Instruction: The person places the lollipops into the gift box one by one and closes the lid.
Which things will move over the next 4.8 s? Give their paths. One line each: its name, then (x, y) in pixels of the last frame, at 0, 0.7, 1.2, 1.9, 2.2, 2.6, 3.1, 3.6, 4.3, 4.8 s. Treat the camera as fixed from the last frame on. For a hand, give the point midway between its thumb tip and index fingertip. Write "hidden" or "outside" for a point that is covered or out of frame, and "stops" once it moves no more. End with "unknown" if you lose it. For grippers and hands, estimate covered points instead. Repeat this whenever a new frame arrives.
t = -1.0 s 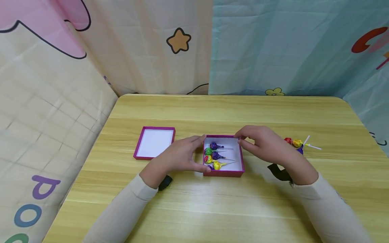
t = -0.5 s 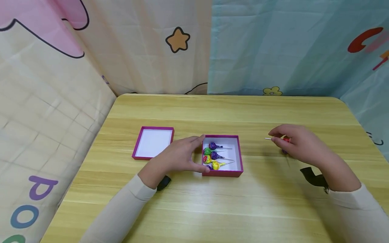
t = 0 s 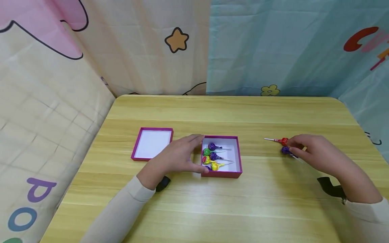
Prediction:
purple lollipop: (286, 151) (286, 151) (286, 154) (284, 157) (281, 155) (271, 151) (252, 149) (235, 146) (222, 143) (214, 148)
right hand: (288, 150) (294, 160) (294, 166) (292, 166) (290, 164) (281, 160) (262, 157) (246, 152) (233, 149) (223, 151)

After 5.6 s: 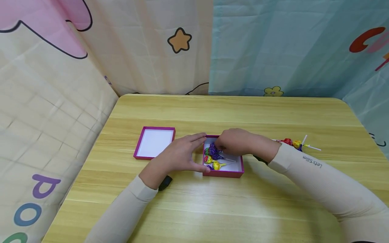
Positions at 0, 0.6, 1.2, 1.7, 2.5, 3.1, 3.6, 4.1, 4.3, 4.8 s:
right hand: (220, 152) (220, 150) (219, 150) (222, 148) (252, 142) (271, 135) (288, 137) (303, 142) (309, 145) (313, 148)

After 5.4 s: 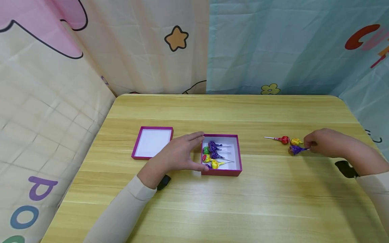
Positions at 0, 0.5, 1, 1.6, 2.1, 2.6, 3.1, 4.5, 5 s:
purple lollipop: (295, 150) (287, 144) (270, 144) (251, 141) (232, 138) (217, 144) (212, 154) (213, 157) (214, 158)
right hand: (309, 150) (299, 148) (284, 148) (262, 146) (243, 144) (229, 149) (220, 156) (218, 156) (235, 143)

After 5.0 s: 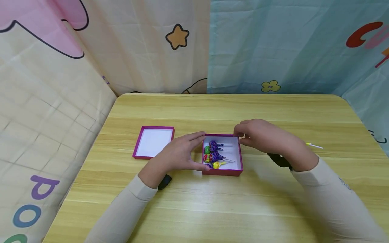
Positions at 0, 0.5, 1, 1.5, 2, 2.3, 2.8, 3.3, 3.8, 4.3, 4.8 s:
yellow lollipop: (298, 142) (298, 142) (298, 142) (298, 142) (298, 143) (300, 144) (295, 142) (278, 138) (251, 142) (226, 152) (213, 162)
right hand: (237, 143) (270, 136) (294, 137) (304, 138) (307, 146) (309, 148) (305, 147) (288, 143) (260, 145) (234, 152) (221, 161)

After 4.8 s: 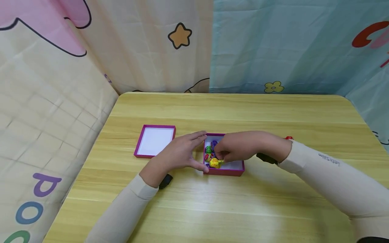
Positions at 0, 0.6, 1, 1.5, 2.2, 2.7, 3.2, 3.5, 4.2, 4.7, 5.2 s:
right hand: (223, 162) (218, 166) (220, 165) (222, 165) (233, 149) (254, 143) (262, 141) (265, 141) (278, 142) (287, 145) (287, 144)

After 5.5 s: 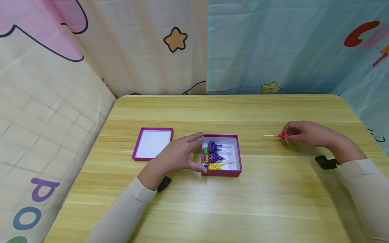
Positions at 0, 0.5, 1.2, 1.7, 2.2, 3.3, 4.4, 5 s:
red lollipop: (284, 136) (270, 136) (257, 136) (246, 131) (232, 133) (214, 144) (206, 152) (207, 152)
right hand: (284, 139) (270, 140) (258, 139) (245, 132) (231, 135) (212, 145) (204, 152) unknown

